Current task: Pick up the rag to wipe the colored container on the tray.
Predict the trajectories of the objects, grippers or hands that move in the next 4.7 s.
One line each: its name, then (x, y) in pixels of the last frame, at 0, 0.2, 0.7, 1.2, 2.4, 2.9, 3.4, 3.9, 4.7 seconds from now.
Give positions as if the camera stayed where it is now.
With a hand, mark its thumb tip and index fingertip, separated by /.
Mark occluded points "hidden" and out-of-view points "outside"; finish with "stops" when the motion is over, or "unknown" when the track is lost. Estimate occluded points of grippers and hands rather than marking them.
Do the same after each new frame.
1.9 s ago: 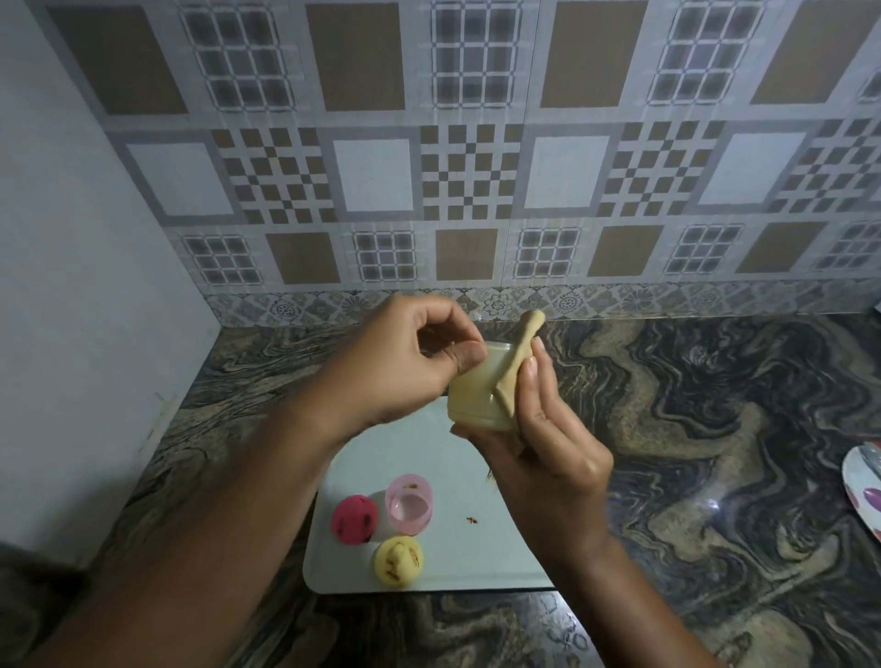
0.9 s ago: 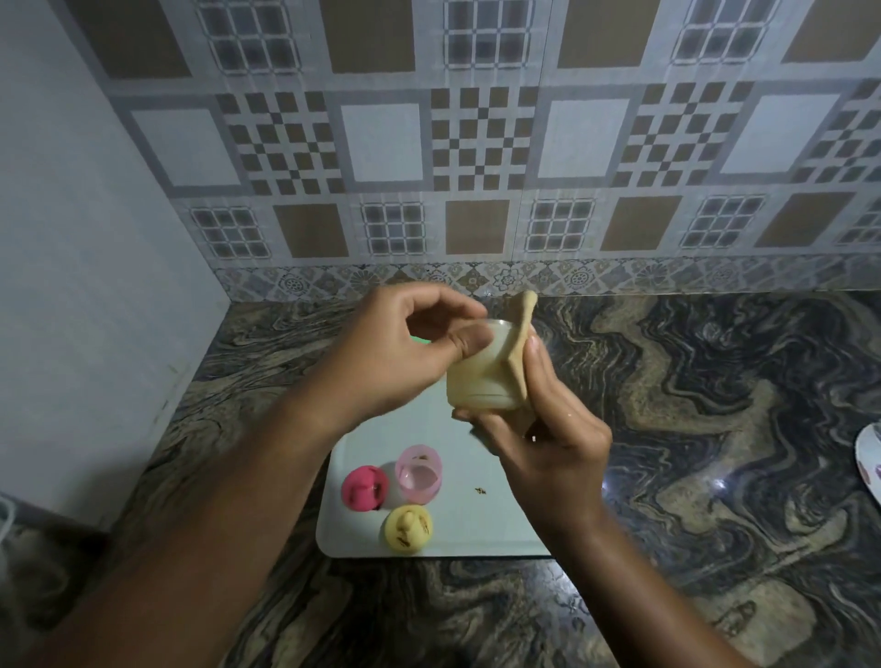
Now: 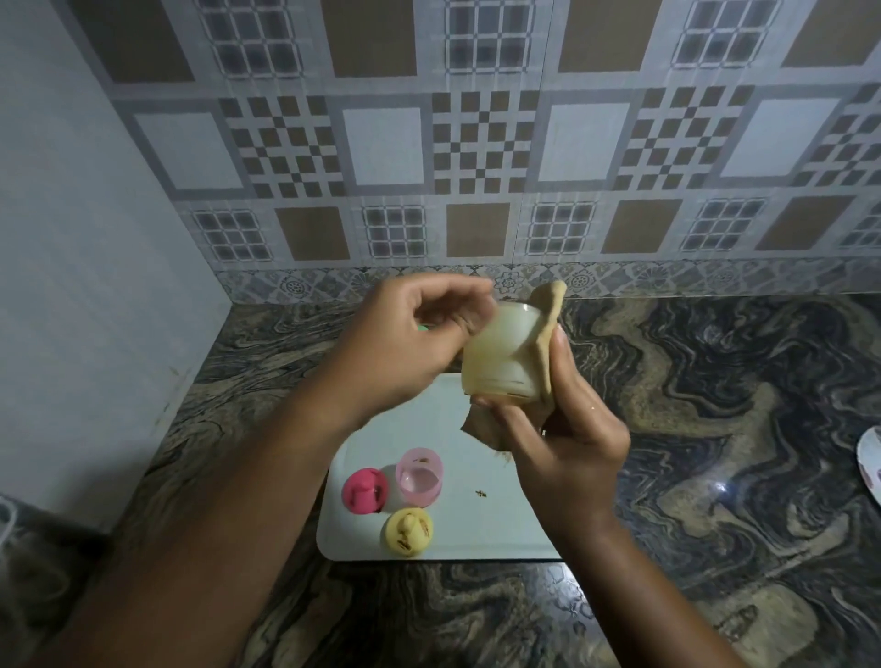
tan rag: (545, 351) (536, 346) (540, 338) (504, 326) (480, 322) (484, 330) (483, 337) (477, 341) (454, 507)
translucent yellow container: (501, 353) (494, 349) (498, 346) (478, 359) (451, 342) (450, 335) (458, 343) (454, 350) (454, 350)
left hand: (499, 308)/(500, 292) (489, 312)/(489, 309) (488, 309)/(490, 303) (486, 309)/(492, 307) (446, 347)/(448, 350) (451, 347)/(450, 355) (452, 353)/(454, 355) (440, 345)/(432, 310) (413, 530)/(401, 512)
right hand: (497, 390)/(560, 331) (482, 384)/(547, 327) (494, 376)/(554, 324) (467, 387)/(514, 315) (480, 344)/(488, 326) (485, 348)/(490, 343) (483, 352)/(489, 340) (478, 348)/(476, 338) (461, 517)/(458, 502)

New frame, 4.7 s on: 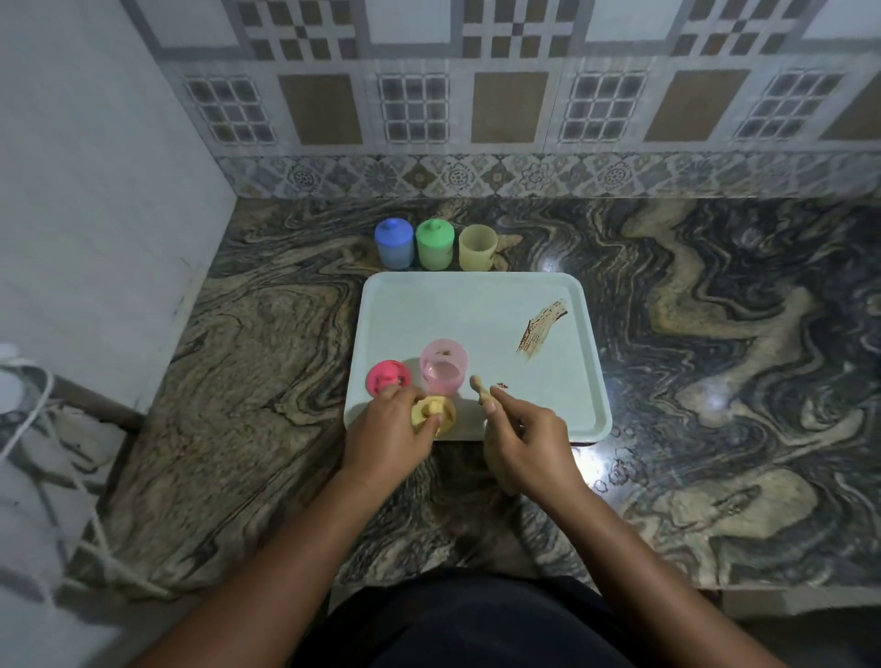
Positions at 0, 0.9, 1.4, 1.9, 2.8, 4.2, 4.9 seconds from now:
tan rag: (480, 391) (487, 364) (497, 287) (504, 275) (513, 275) (521, 274) (524, 269)
yellow lid with knob: (434, 415) (460, 352) (467, 298) (468, 292) (475, 287) (482, 280) (482, 279)
left hand: (439, 414)/(426, 398) (442, 348)/(439, 335) (477, 319)/(493, 289) (453, 299)/(497, 294) (468, 292)/(503, 286) (472, 273)/(504, 284) (469, 281)/(494, 289)
right hand: (488, 400)/(484, 388) (500, 358)/(492, 327) (504, 326)/(496, 290) (504, 316)/(498, 288) (510, 318)/(509, 288) (515, 309)/(517, 283) (519, 305)/(523, 281)

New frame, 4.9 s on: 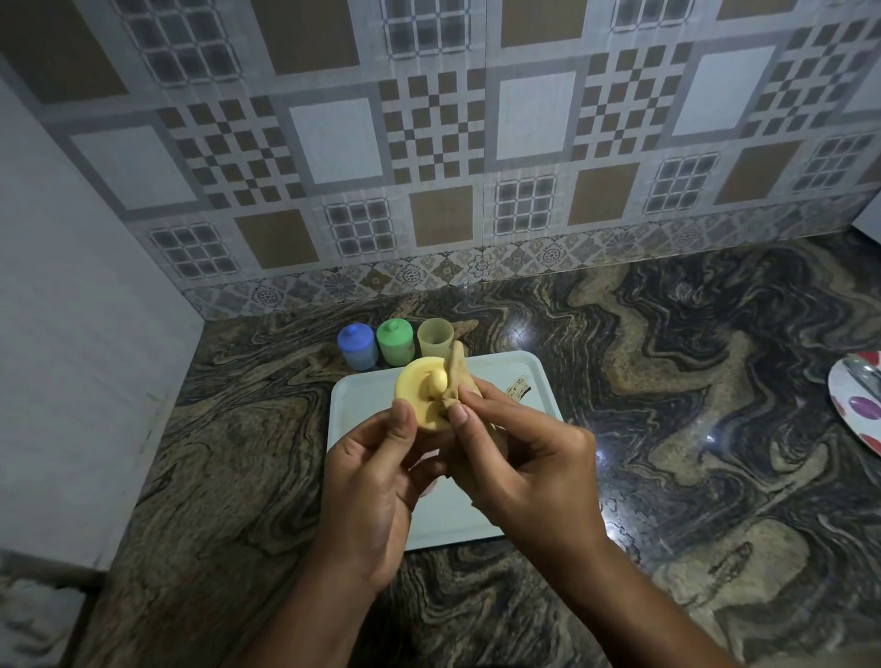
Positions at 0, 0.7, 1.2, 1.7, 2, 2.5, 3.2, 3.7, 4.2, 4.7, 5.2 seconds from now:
tan rag: (458, 383) (461, 384) (463, 378) (466, 378) (462, 382) (458, 387) (472, 453) (470, 455) stops
yellow lid with knob: (425, 393) (429, 399) (433, 393) (434, 393) (429, 393) (425, 402) (438, 406) stops
left hand: (406, 406)/(436, 403) (421, 405)/(448, 403) (423, 415)/(450, 397) (420, 412)/(446, 401) (407, 398)/(444, 391) (425, 416)/(448, 403) (427, 424)/(446, 398) (419, 412)/(447, 406) (428, 421)/(448, 395) (413, 406)/(447, 400) (409, 415)/(445, 406)
right hand: (459, 418)/(459, 394) (466, 415)/(462, 392) (467, 413)/(465, 388) (470, 413)/(470, 387) (460, 423)/(459, 398) (458, 425)/(455, 400) (475, 397)/(462, 386) (477, 403)/(465, 390) stops

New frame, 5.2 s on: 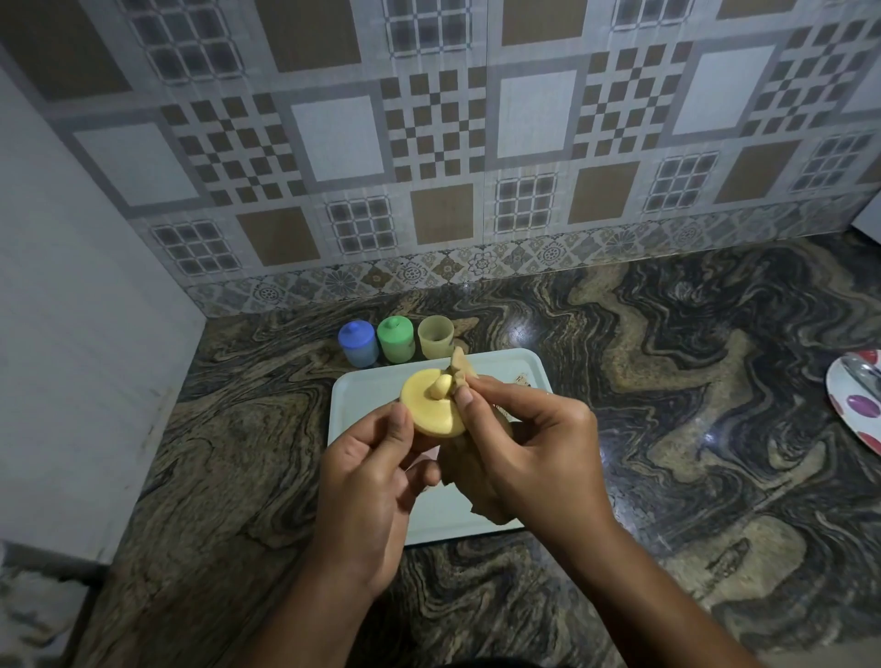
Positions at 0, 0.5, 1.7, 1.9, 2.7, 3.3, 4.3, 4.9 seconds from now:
tan rag: (464, 449) (469, 451) (452, 376) (454, 379) (459, 369) (448, 368) (462, 369) (456, 372)
left hand: (409, 408)/(444, 399) (402, 402)/(441, 403) (422, 423)/(433, 402) (422, 428)/(433, 408) (404, 411)/(436, 400) (420, 411)/(425, 372) (420, 418)/(436, 390) (432, 432)/(406, 374)
right hand: (469, 397)/(461, 385) (474, 390)/(465, 378) (461, 403)/(449, 405) (463, 404)/(453, 410) (466, 391)/(456, 376) (453, 399)/(442, 376) (463, 400)/(453, 391) (457, 408)/(443, 390)

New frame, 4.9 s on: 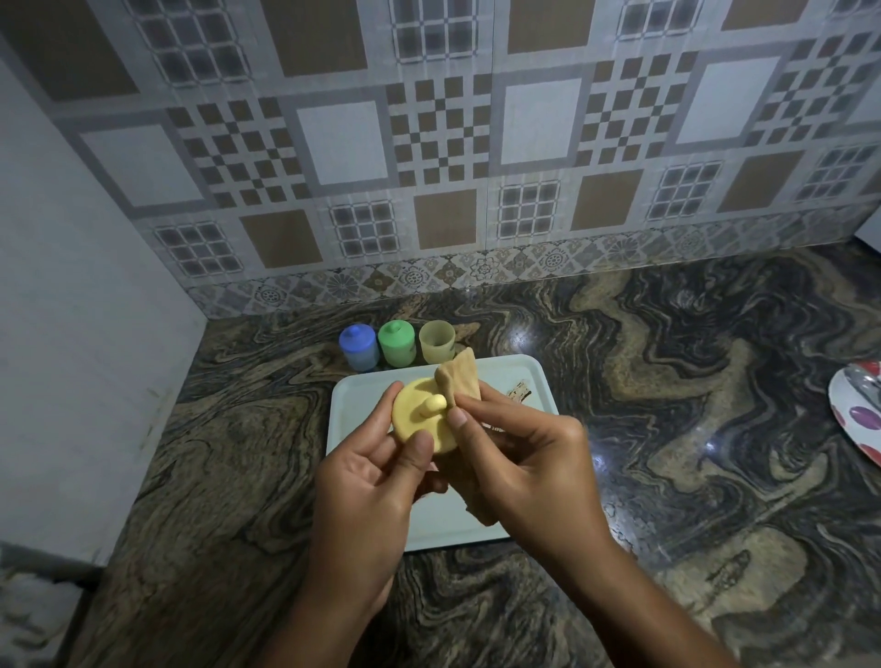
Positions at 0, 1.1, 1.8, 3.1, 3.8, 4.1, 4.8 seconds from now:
tan rag: (458, 380) (469, 375) (467, 380) (469, 435) (472, 343) (449, 313) (469, 302)
yellow lid with knob: (425, 415) (439, 416) (435, 417) (439, 411) (410, 378) (429, 334) (440, 332)
left hand: (433, 440)/(408, 381) (424, 435)/(412, 387) (421, 436)/(409, 390) (416, 430)/(417, 403) (402, 380)/(399, 365) (420, 330)/(418, 322) (433, 322)/(430, 317)
right hand: (459, 417)/(445, 398) (473, 398)/(460, 388) (468, 411)/(452, 406) (484, 407)/(471, 404) (466, 381)/(464, 342) (453, 342)/(449, 322) (474, 326)/(470, 314)

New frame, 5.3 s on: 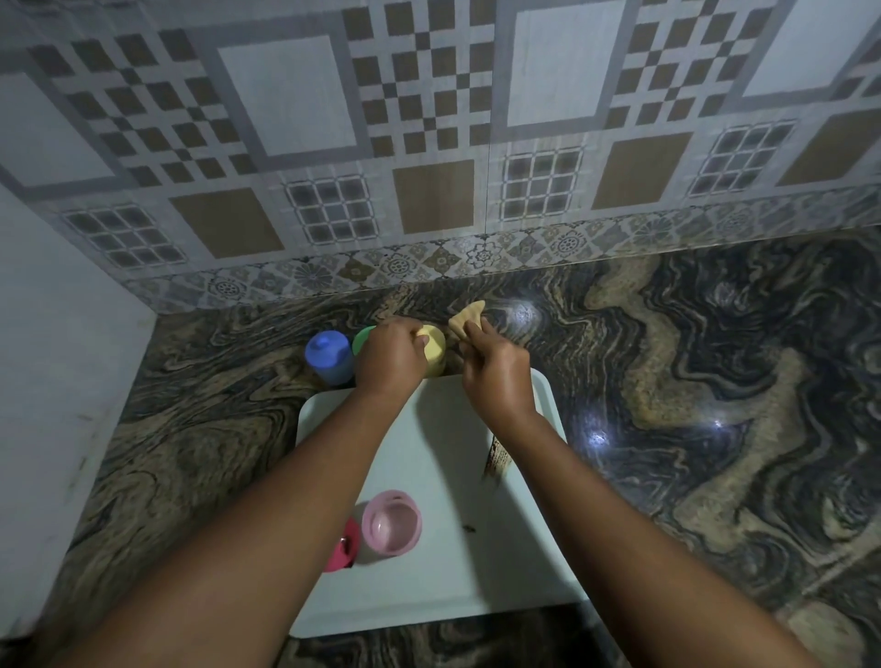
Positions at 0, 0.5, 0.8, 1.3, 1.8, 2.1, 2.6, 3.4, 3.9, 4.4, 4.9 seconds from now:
tan rag: (467, 320) (466, 320) (467, 319) (450, 448) (431, 522) (423, 511) (460, 477) (462, 478) (483, 471) (474, 471) (459, 482)
yellow lid with knob: (431, 344) (432, 346) (429, 341) (416, 360) stops
translucent pink container: (391, 523) (391, 523) (391, 523) (391, 523) (396, 526) (390, 541) (409, 489) (414, 517) (420, 496) (417, 492) (408, 509)
left hand: (423, 336)/(419, 328) (426, 341)/(417, 328) (430, 329)/(418, 312) (381, 482)/(384, 465) (371, 557)/(387, 541) (363, 546)/(374, 541) (350, 483)/(363, 451) (380, 524)/(392, 479) (352, 518)/(381, 442) (348, 514)/(372, 465) (361, 503)/(377, 471)
right hand: (471, 348)/(465, 329) (471, 344)/(463, 328) (469, 339)/(470, 314) (460, 417)/(448, 416) (443, 525)/(432, 506) (444, 519)/(421, 520) (394, 568)/(429, 470) (408, 588)/(470, 470) (414, 578)/(478, 458) (398, 569)/(473, 445) (383, 594)/(467, 466)

